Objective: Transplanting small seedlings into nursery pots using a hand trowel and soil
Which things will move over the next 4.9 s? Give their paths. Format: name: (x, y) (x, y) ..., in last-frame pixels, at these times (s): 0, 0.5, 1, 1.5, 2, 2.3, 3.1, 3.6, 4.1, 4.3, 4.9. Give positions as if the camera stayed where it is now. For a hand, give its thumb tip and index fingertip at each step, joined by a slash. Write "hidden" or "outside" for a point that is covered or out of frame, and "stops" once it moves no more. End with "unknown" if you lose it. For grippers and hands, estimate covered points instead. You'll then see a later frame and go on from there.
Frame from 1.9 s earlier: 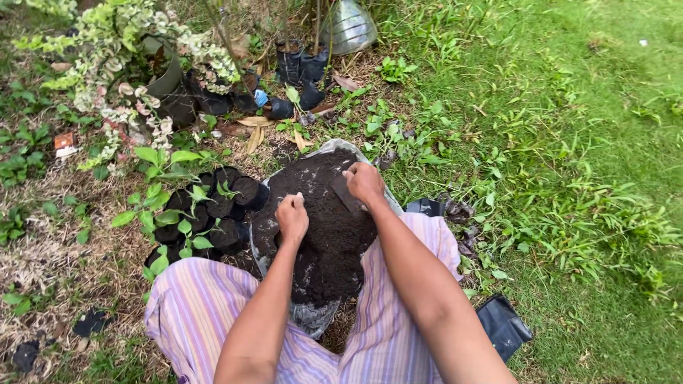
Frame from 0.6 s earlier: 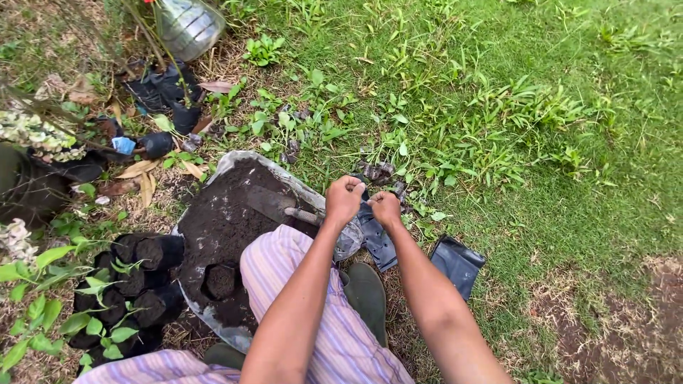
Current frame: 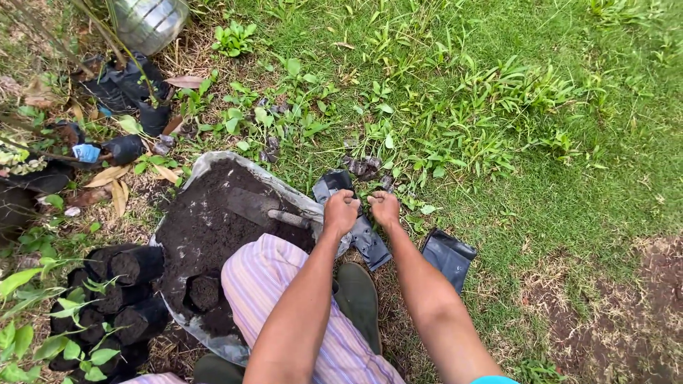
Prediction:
thin-stemmed seedling with root plug: hidden hidden (395, 189) (392, 189) (392, 191) (390, 194) (374, 192) (339, 179) (266, 190) (239, 205) (176, 235)
left hand: (357, 202)/(351, 194) (358, 207)/(347, 191) (358, 208)/(349, 192) (358, 209)/(348, 194) (357, 209)/(348, 194) (357, 210)/(348, 196) (354, 207)/(345, 197) (312, 182)/(309, 183) (247, 203)/(246, 188) (228, 216)/(228, 201) (177, 258)/(178, 241)
right hand: (368, 197)/(371, 195) (390, 195)/(395, 189) (385, 191)/(397, 185) (391, 193)/(393, 186) (386, 198)/(396, 192) (383, 197)/(387, 198) (365, 201)/(372, 187) (326, 192)/(335, 172) (260, 213)/(265, 193) (231, 230)/(232, 212) (178, 260)/(183, 243)

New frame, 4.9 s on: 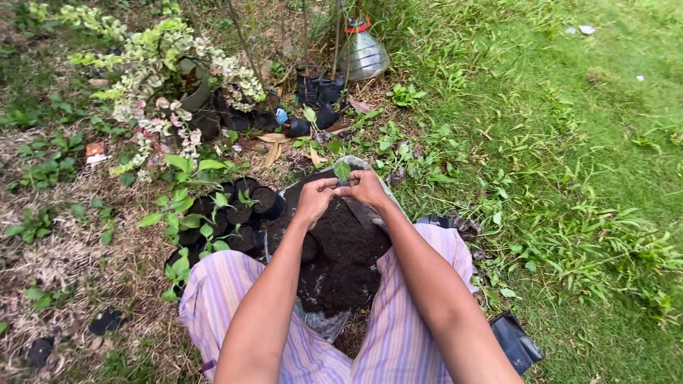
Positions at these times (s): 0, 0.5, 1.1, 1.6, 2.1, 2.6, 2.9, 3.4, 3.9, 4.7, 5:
thin-stemmed seedling with root plug: (341, 175) (312, 178) (296, 194) (290, 205) (289, 215) (289, 219) (290, 222) (290, 222) (290, 223) (292, 224) (289, 217)
left hand: (334, 190)/(337, 181) (309, 198)/(311, 191) (292, 211)/(295, 207) (293, 231)/(293, 220) (293, 238)/(293, 227) (299, 235)/(295, 228) (299, 235)/(297, 225) (302, 234)/(298, 224) (301, 238)/(299, 223) stops
right hand: (336, 191)/(341, 184) (313, 203)/(319, 190) (301, 218)/(305, 207) (296, 227)/(300, 217) (299, 234)/(299, 224) (299, 232)/(302, 222) (302, 230)/(302, 223) (304, 231)/(304, 225) (307, 227)/(309, 225) (307, 226)/(309, 225) (308, 224)/(302, 218)

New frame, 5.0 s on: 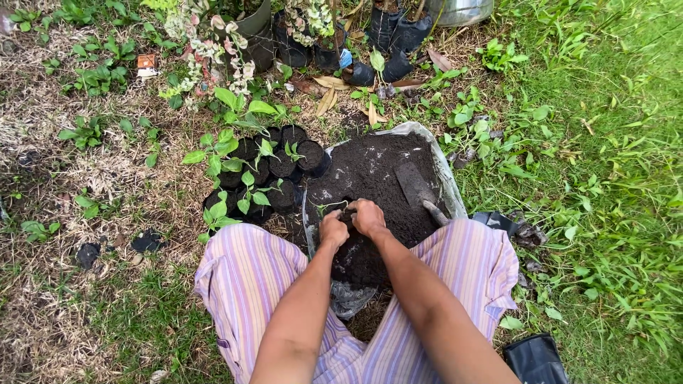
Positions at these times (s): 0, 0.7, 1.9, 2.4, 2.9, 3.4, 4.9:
metal hand trowel: (418, 192) (418, 192) (421, 198) (421, 206) (449, 217) (437, 225) (381, 204)
left hand: (339, 226)/(340, 209) (345, 232)/(346, 233) (385, 227)/(379, 221) (389, 221)/(383, 209) (390, 227)/(384, 217) (389, 224)/(382, 215) (339, 228)/(334, 214)
right hand: (355, 216)/(349, 207) (370, 212)/(370, 206) (445, 223)/(444, 219) (436, 225)/(448, 222) (460, 228)/(475, 234) (441, 238)/(453, 243) (395, 218)/(409, 214)

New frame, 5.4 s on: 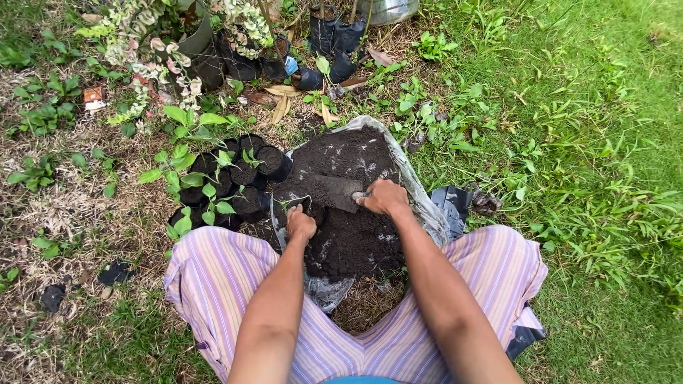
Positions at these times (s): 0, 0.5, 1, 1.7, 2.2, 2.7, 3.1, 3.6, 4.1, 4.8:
metal hand trowel: (341, 193) (337, 193) (330, 193) (341, 179) (389, 172) (396, 191) (392, 193) (390, 193) (385, 192) (348, 185)
left hand: (306, 218)/(299, 203) (306, 216)/(300, 202) (304, 214)/(298, 202) (305, 215)/(298, 202) (315, 210)/(310, 211) (318, 212)/(310, 217) (317, 212)/(309, 216) (311, 218)/(314, 213) (304, 207)/(306, 207) (310, 213)/(302, 212)
right hand: (355, 201)/(367, 192) (352, 204)/(364, 194) (358, 207)/(354, 193) (370, 195)/(367, 183) (398, 195)/(405, 182) (411, 212)/(410, 200) (418, 209)/(417, 209) (400, 202)/(413, 202) (396, 198)/(413, 207) (368, 194)/(374, 189)

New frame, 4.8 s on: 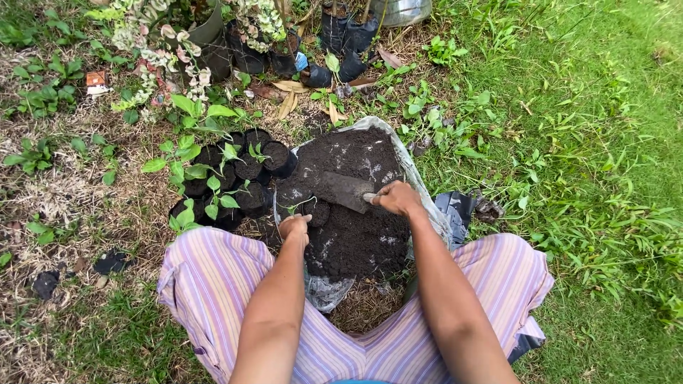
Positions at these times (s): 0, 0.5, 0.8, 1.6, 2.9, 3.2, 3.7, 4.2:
metal hand trowel: (350, 192) (339, 192) (337, 190) (374, 167) (386, 196) (388, 201) (373, 190) (352, 197)
right hand: (370, 202)/(376, 197) (361, 206)/(365, 193) (364, 208)/(364, 192) (395, 191)/(393, 175) (403, 205)/(404, 205) (405, 204)/(408, 209) (395, 199)/(399, 198) (378, 201)/(380, 197)

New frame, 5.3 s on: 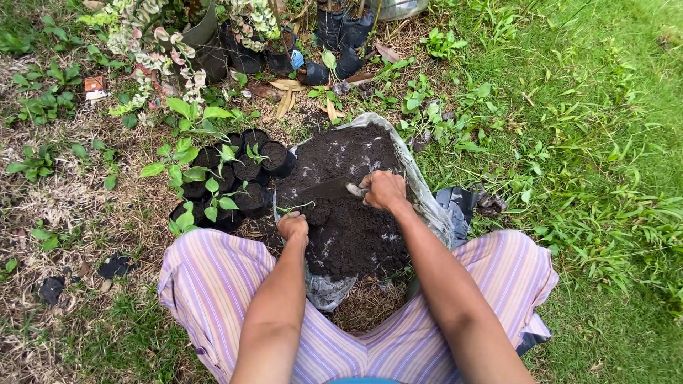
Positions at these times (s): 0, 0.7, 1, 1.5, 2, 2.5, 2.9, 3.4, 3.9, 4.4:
metal hand trowel: (337, 188) (345, 191) (344, 200) (344, 205) (374, 167) (368, 167) (380, 176) (392, 191) (385, 185) (350, 186)
left hand: (302, 217)/(300, 214) (302, 217)/(296, 215) (301, 219)/(296, 216) (302, 217)/(294, 216) (302, 216)/(295, 214) (298, 217)/(295, 213) (300, 217)/(296, 212) (299, 218)/(296, 213) (288, 209)/(291, 208) (283, 212)/(287, 211)
right hand: (371, 198)/(363, 189) (367, 197)/(369, 187) (374, 199)/(372, 196) (370, 202)/(372, 197) (393, 184)/(398, 167) (387, 190)/(388, 174) (404, 194)/(399, 180) (404, 199)/(416, 200) (404, 192)/(413, 193) (379, 192)/(375, 191)

